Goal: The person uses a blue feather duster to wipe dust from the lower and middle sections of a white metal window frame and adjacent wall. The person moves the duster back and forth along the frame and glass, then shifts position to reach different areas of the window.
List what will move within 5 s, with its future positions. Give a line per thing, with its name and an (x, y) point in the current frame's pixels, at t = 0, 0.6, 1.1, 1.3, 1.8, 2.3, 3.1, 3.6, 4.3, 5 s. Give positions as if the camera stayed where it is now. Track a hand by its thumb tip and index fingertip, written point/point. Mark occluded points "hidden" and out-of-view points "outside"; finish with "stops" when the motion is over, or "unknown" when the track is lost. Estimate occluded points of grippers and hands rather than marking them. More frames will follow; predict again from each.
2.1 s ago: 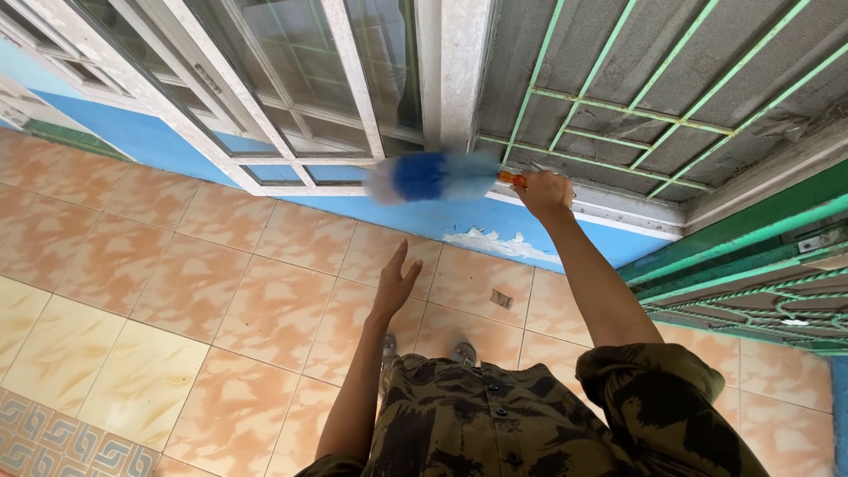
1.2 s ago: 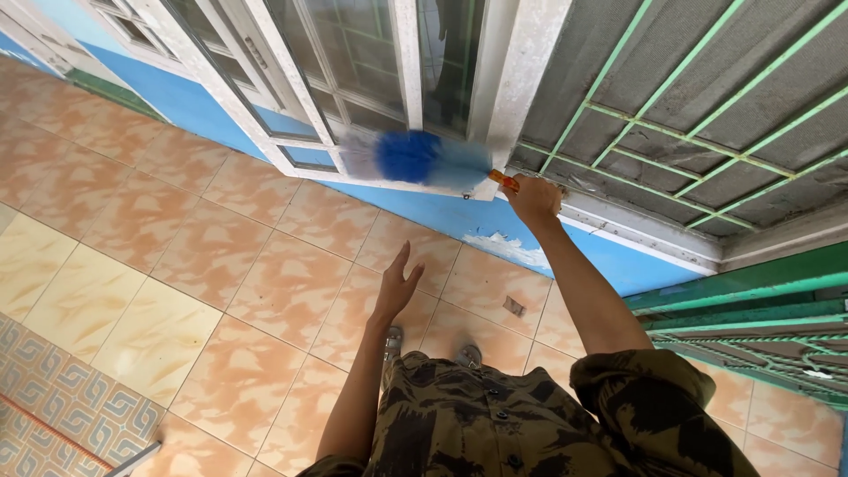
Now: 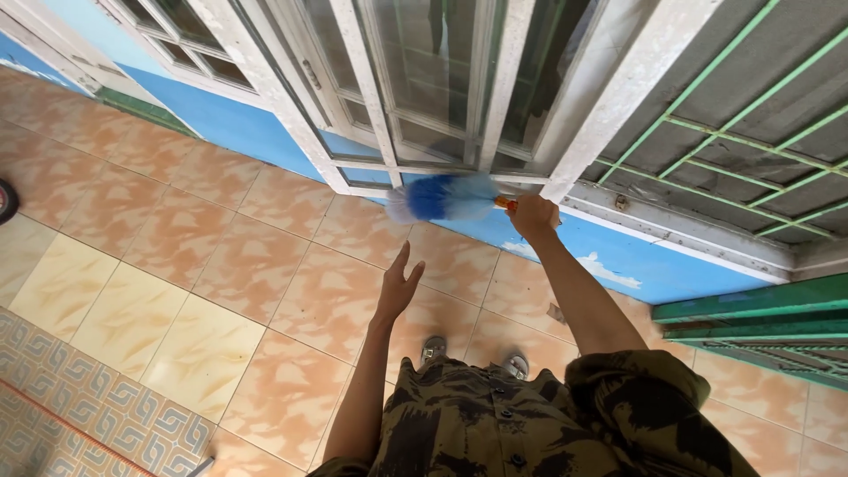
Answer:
blue feather duster: (440, 197) (404, 191) (382, 185) (375, 168) (369, 166) (355, 162) (288, 67) (342, 195) (266, 85) (467, 68)
white glazed window sash: (437, 80) (437, 80) (437, 80) (437, 80) (437, 80) (437, 80) (437, 80) (437, 80) (437, 80) (432, 15)
left hand: (423, 264)/(409, 241) (390, 259)/(378, 236) (374, 260)/(364, 239) (371, 264)/(360, 243) (373, 270)/(362, 249) (381, 272)/(369, 251) (378, 274)/(363, 256) (327, 245)/(318, 227) (290, 219)/(287, 200) (289, 93)/(268, 73)
right hand: (509, 211)/(520, 211) (475, 208)/(488, 210) (457, 208)/(471, 205) (454, 204)/(468, 208) (451, 209)/(460, 203) (440, 199)/(449, 191) (391, 161)/(399, 152) (400, 217)/(412, 223) (338, 175)/(352, 172) (393, 189)/(391, 185)

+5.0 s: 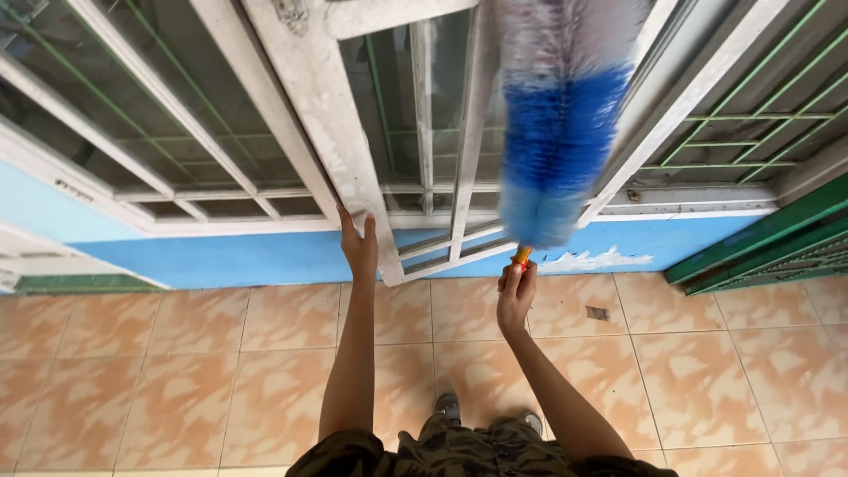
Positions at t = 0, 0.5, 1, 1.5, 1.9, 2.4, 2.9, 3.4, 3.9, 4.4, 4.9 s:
blue feather duster: (559, 139) (591, 156) (665, 237) (782, 337) outside outside outside outside outside outside outside
white glazed window sash: (484, 106) (496, 124) (523, 229) (638, 309) (762, 323) outside outside outside outside outside (825, 48)
left hand: (369, 214)/(336, 203) (385, 247)/(359, 238) (459, 356)/(426, 337) (602, 476)/(581, 439) outside/(720, 474) outside outside outside outside outside outside
right hand: (521, 265)/(511, 262) (521, 278)/(512, 276) (592, 371)/(585, 369) (680, 474)/(671, 470) outside outside outside outside outside outside outside

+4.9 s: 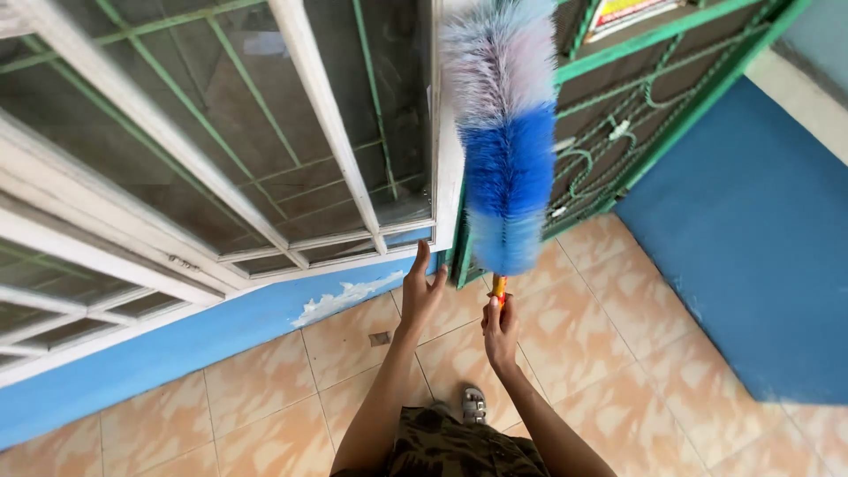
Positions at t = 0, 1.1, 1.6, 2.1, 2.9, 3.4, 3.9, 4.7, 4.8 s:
blue feather duster: (507, 166) (430, 154) (424, 149) (413, 153) (322, 81) outside (320, 118) (218, 149) (165, 64)
left hand: (446, 268)/(427, 240) (427, 281)/(405, 258) (425, 284)/(405, 260) (413, 296)/(393, 275) (344, 299)/(325, 282) (291, 275)/(276, 259) (281, 264)/(269, 245) (224, 288)/(207, 272) (225, 289)/(208, 273)
right hand: (497, 297)/(488, 296) (468, 268)/(463, 279) (462, 259)/(458, 275) (461, 266)/(459, 278) (402, 182)/(409, 179) (346, 130)/(350, 141) (355, 226)/(357, 236) (332, 199)/(346, 194) (301, 144)/(313, 140)

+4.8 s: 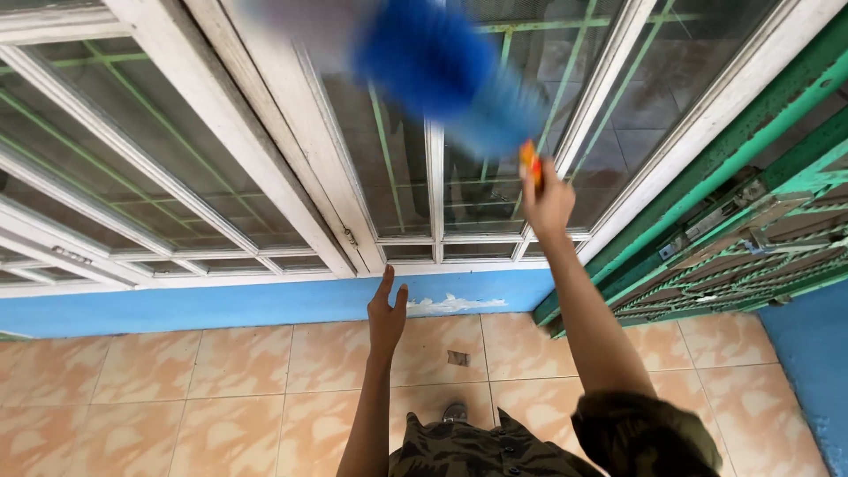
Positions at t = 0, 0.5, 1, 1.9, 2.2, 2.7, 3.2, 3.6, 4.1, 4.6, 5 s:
blue feather duster: (431, 66) (426, 153) (426, 62) (354, 129) (321, 81) (334, 126) (267, 71) (326, 126) (312, 85) (363, 203) (321, 90)
left hand: (404, 286)/(390, 265) (395, 290)/(382, 269) (400, 298)/(385, 278) (387, 304)/(373, 286) (335, 286)/(325, 265) (281, 295)/(274, 269) (282, 280)/(274, 250) (280, 284)/(272, 255) (297, 293)/(293, 266) (309, 310)/(307, 285) (317, 319)/(315, 293)
right hand: (521, 170)/(531, 168) (488, 244)/(497, 245) (455, 139)/(466, 142) (424, 237)/(432, 245) (365, 213)/(374, 210) (345, 259)/(355, 262) (258, 94)/(273, 112) (333, 260)/(339, 267) (311, 182)/(328, 181) (366, 313)/(374, 323) (324, 201)/(334, 212)

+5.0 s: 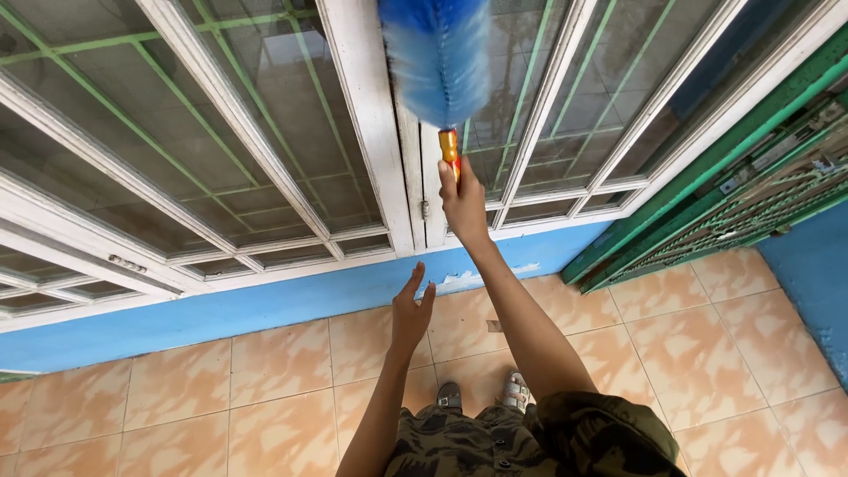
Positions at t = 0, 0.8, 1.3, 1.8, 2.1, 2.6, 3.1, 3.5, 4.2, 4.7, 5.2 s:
blue feather duster: (437, 46) (500, 30) (548, 33) (609, 37) (612, 19) (710, 21) (747, 34) (728, 70) (709, 86) (648, 134) (578, 213)
left hand: (434, 285)/(422, 261) (438, 267)/(423, 241) (441, 270)/(430, 246) (482, 257)/(472, 233) (503, 249)/(492, 226) (535, 241)/(525, 217) (572, 244)/(561, 221) (565, 260)/(553, 240) (506, 262)/(498, 242) (485, 259)/(483, 240) (476, 259)/(476, 238)
right hand: (441, 163)/(443, 175) (478, 100)/(468, 114) (506, 119)/(493, 133) (552, 136)/(535, 150) (565, 123)/(556, 138) (651, 86)/(630, 94) (672, 121)/(649, 132) (613, 185)/(594, 189) (590, 181)/(567, 188) (547, 211)/(525, 218) (525, 247)/(502, 261)

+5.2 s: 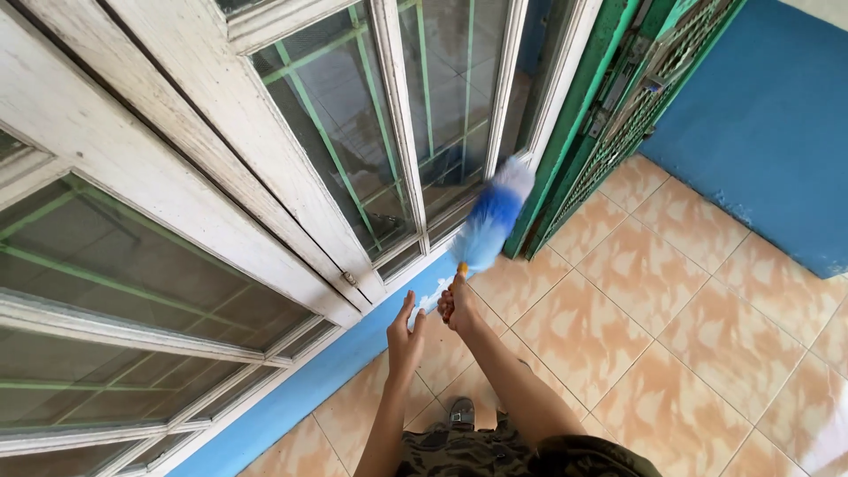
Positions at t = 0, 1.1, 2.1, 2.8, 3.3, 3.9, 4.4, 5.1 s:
blue feather duster: (493, 215) (571, 44) (471, 173) (434, 180) (382, 144) (372, 186) (360, 202) (369, 243)
left hand: (424, 312)/(414, 289) (460, 292)/(450, 272) (417, 310)/(409, 291) (397, 315)/(393, 298) (382, 319)/(377, 300) (378, 352)/(368, 333) (442, 379)/(428, 360) (431, 405)/(414, 384)
right hand: (463, 267)/(449, 290) (518, 150)/(498, 171) (435, 280)/(420, 297) (429, 298)/(424, 309) (416, 267)/(416, 275) (418, 297)/(424, 302) (441, 309)/(451, 316) (451, 334)/(461, 338)

